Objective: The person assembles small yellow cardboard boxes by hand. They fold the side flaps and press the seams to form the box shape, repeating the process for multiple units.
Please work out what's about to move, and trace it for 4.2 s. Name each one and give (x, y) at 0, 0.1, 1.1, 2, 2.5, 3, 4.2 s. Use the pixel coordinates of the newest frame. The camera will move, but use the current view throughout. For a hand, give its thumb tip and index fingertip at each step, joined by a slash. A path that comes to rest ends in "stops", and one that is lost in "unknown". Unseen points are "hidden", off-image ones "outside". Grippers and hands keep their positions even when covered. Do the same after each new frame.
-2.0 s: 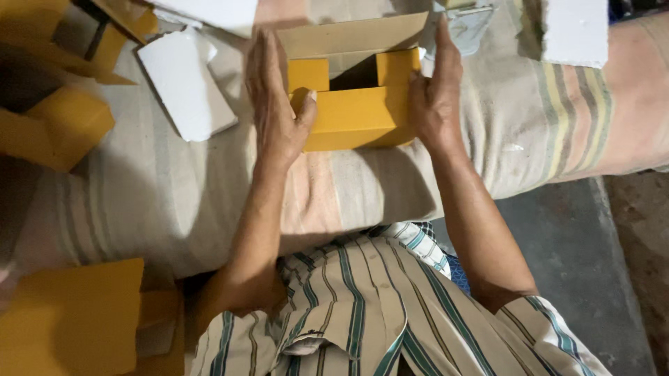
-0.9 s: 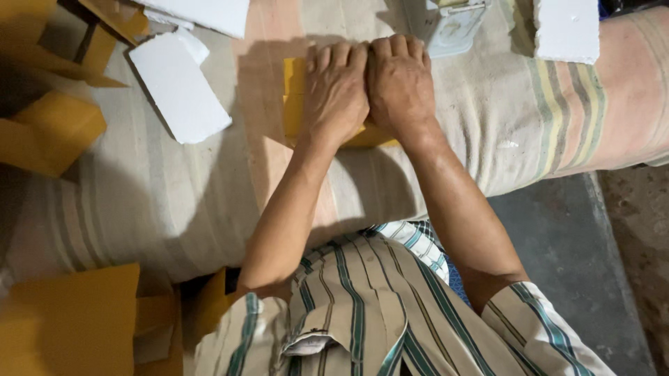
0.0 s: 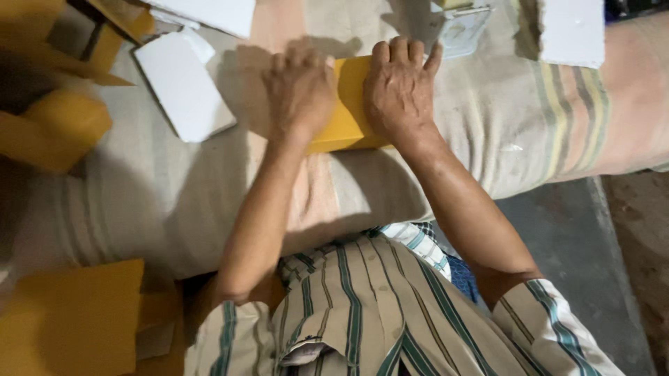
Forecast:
small yellow cardboard box: (350, 101) (349, 101) (349, 98) (357, 119) (347, 104) (354, 108) (358, 110)
left hand: (329, 62)/(317, 61) (336, 65)/(326, 64) (340, 138)/(303, 91) (290, 68)/(297, 85) (276, 108)/(280, 84) (266, 114)/(310, 107) (347, 95)/(335, 69)
right hand: (368, 72)/(377, 53) (350, 73)/(369, 55) (314, 140)/(339, 85) (385, 111)/(397, 51) (372, 72)/(395, 43) (393, 125)/(411, 96) (371, 81)/(377, 70)

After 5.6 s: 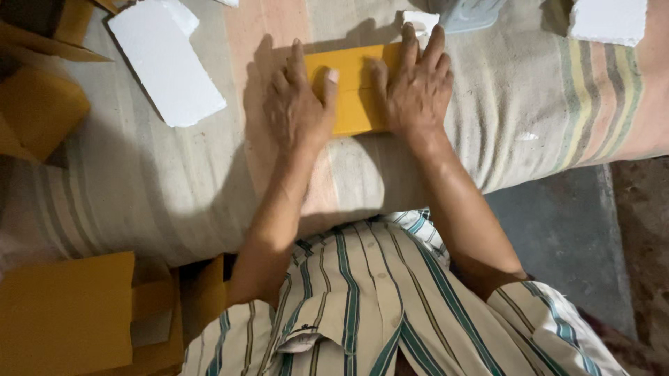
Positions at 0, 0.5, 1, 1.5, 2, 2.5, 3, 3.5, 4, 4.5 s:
left hand: (326, 75)/(295, 47) (338, 92)/(316, 62) (333, 87)/(311, 58) (345, 142)/(332, 72) (331, 109)/(294, 60) (340, 140)/(290, 75) (338, 74)/(293, 61) (342, 80)/(308, 50) (334, 75)/(293, 53) (348, 86)/(300, 68)
right hand: (378, 65)/(411, 33) (382, 78)/(395, 40) (382, 71)/(398, 38) (376, 130)/(395, 76) (404, 85)/(419, 31) (410, 48)/(411, 41) (370, 76)/(429, 28) (389, 61)/(410, 33) (400, 68)/(416, 36) (383, 69)/(415, 37)

